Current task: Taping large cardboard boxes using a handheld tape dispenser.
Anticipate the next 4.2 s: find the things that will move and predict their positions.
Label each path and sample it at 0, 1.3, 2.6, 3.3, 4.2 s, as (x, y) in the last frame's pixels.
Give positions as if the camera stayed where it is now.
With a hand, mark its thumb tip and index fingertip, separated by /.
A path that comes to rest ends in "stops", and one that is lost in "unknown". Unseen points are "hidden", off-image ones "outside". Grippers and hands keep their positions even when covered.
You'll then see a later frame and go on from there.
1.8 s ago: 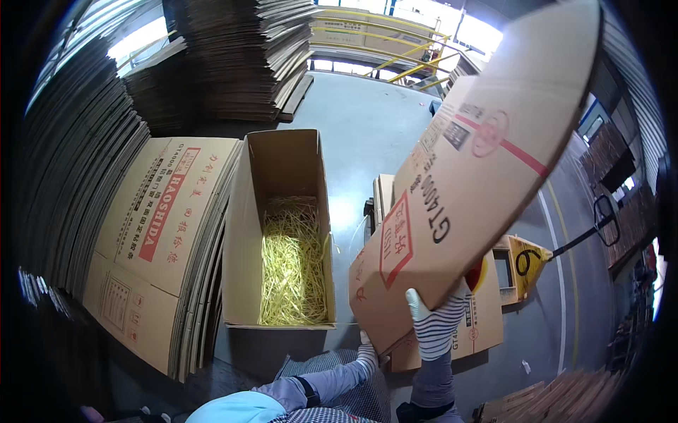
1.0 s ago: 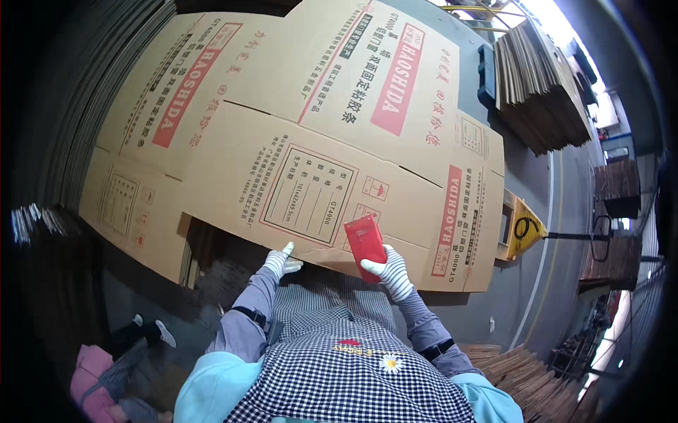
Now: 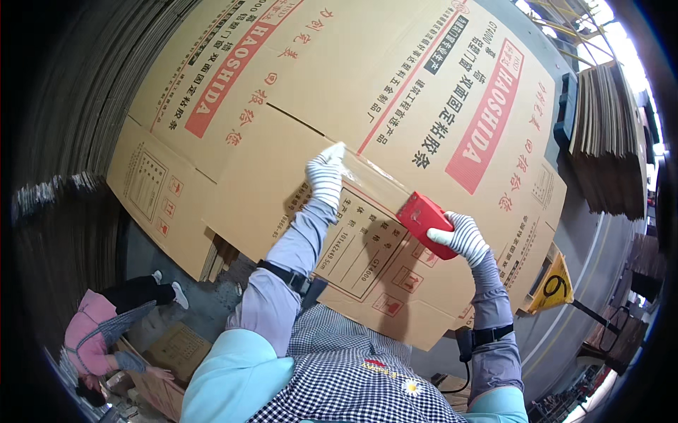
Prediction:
red tape dispenser with yellow roll: (427, 224) (488, 261) (396, 320) (389, 321) (437, 270)
left hand: (344, 153)/(345, 148) (320, 133)/(301, 115) (339, 265)/(338, 261) (259, 209)/(262, 214) (324, 238)/(298, 227)
right hand: (430, 232)/(436, 223) (484, 261)/(495, 265) (395, 334)/(411, 316) (384, 332)/(403, 325) (419, 283)/(443, 272)

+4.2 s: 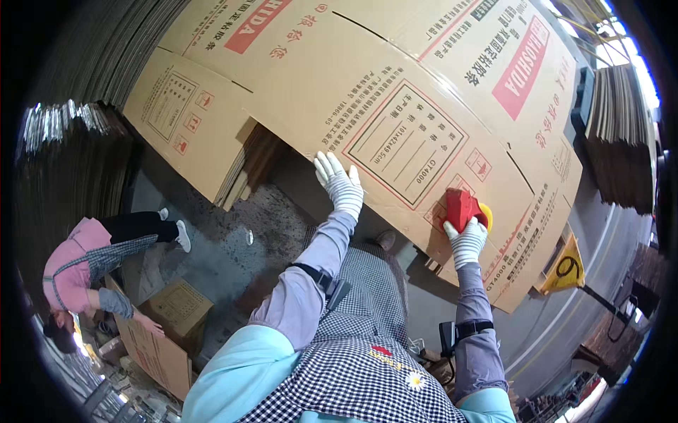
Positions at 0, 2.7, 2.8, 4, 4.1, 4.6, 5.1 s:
red tape dispenser with yellow roll: (465, 211) (467, 255) (470, 247) (513, 205) (508, 186) (447, 130) (450, 137)
flattened printed cardboard box: (434, 90) (635, 167) (628, 160) (430, 76) (426, 82) (407, 92) (407, 92)
right hand: (446, 225)/(471, 214) (479, 250)/(470, 240) (483, 245)/(472, 234) (527, 208)/(516, 205) (528, 194)/(514, 189) (458, 154)/(456, 138) (451, 133)/(458, 142)

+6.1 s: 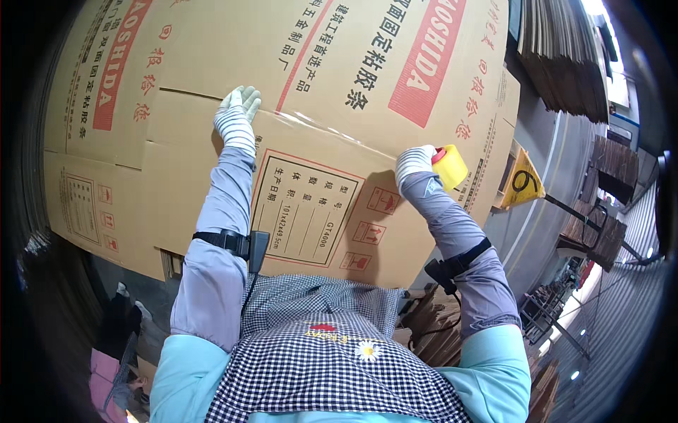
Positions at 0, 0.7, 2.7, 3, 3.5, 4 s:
red tape dispenser with yellow roll: (447, 167) (444, 268) (386, 247) (449, 244) (422, 224) hidden
flattened printed cardboard box: (323, 106) (323, 106) (305, 117) (313, 128) (317, 135) (324, 113)
left hand: (233, 92)/(241, 88) (438, 231)/(448, 241) (200, 197)/(210, 194) (256, 217)/(233, 208) (295, 216)/(293, 206) (352, 239)/(348, 228)
right hand: (411, 174)/(421, 170) (445, 285)/(449, 267) (391, 261)/(403, 254) (441, 241)/(446, 239) (420, 222)/(410, 219) (431, 183)/(420, 179)

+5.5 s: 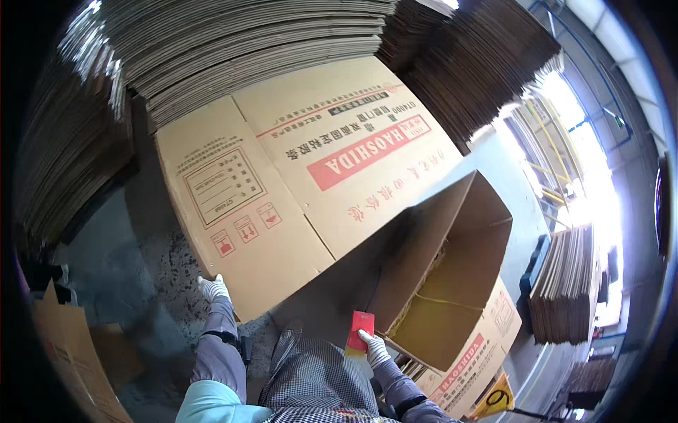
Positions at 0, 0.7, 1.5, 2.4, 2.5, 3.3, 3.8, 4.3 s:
red tape dispenser with yellow roll: (360, 332) (317, 398) outside hidden hidden (405, 356) (368, 366) (414, 372)
flattened printed cardboard box: (302, 174) (242, 89) stops
flattened printed cardboard box: (477, 354) (477, 354) (429, 342) (458, 365) (470, 363) (434, 236) (398, 241) (387, 251)
left hand: (219, 274)/(203, 272) (345, 345)/(342, 349) (331, 343)/(321, 342) (349, 366)/(340, 373) (359, 364)/(351, 369) (353, 322)/(349, 299) (292, 324)/(280, 325) (414, 351)/(428, 347)
right hand: (360, 330)/(359, 328) (323, 404)/(317, 398) outside (415, 403)/(421, 403) (434, 400)/(443, 401) (372, 367)/(395, 364) (368, 375)/(370, 362) (402, 395)/(420, 366)

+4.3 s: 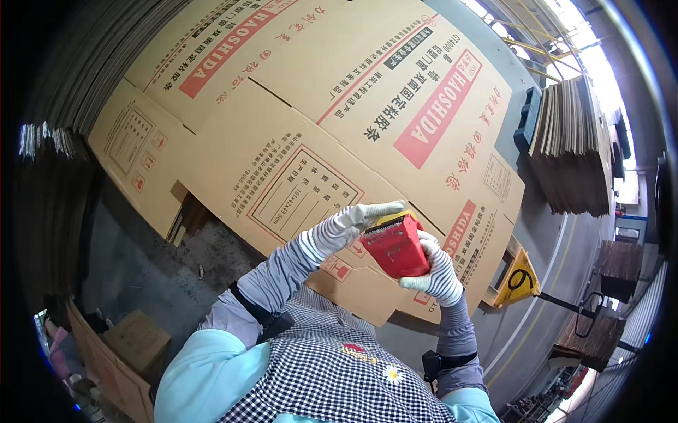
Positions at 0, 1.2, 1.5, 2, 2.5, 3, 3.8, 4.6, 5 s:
red tape dispenser with yellow roll: (394, 245) (433, 231) (425, 234) (440, 293) (420, 324) (368, 287) (323, 301) (305, 279) (294, 267)
left hand: (362, 205)/(399, 211) (304, 124)/(310, 127) (299, 120)/(305, 121) (408, 250)/(421, 233) (294, 116)/(285, 97) (328, 237)/(339, 230) (272, 258)/(305, 260) (238, 218)/(241, 214) (243, 204)/(228, 196)
right hand: (398, 285)/(407, 242) (430, 225)/(436, 230) (424, 229)/(434, 227) (448, 294)/(446, 295) (429, 327)/(424, 320) (374, 307)/(375, 286) (318, 333)/(329, 309) (302, 293)/(326, 279) (287, 275)/(314, 269)

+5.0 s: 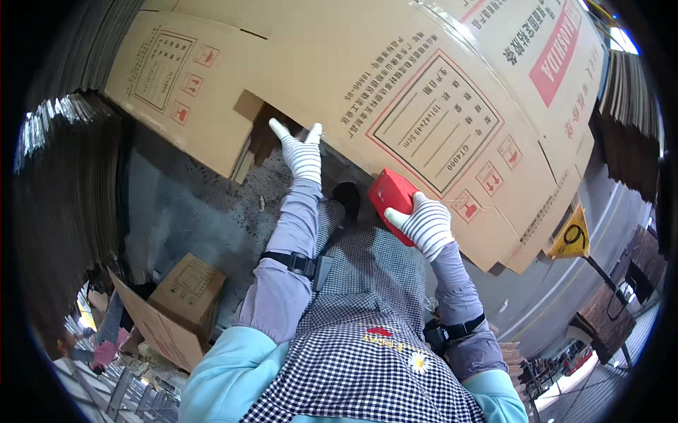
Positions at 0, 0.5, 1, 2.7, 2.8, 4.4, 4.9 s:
red tape dispenser with yellow roll: (394, 203) (455, 255) (498, 215) hidden hidden hidden (580, 236)
flattened printed cardboard box: (450, 79) (449, 90) (450, 80) (464, 53) (488, 63) hidden (514, 49)
left hand: (320, 126)/(300, 117) (304, 117)/(304, 123) (310, 123)/(296, 117) (312, 83)/(310, 89) (321, 93)/(321, 99) unknown
right hand: (389, 215)/(415, 206) (452, 254)/(466, 258) (480, 230)/(505, 223) (479, 259)/(479, 234) (487, 266)/(488, 238) unknown

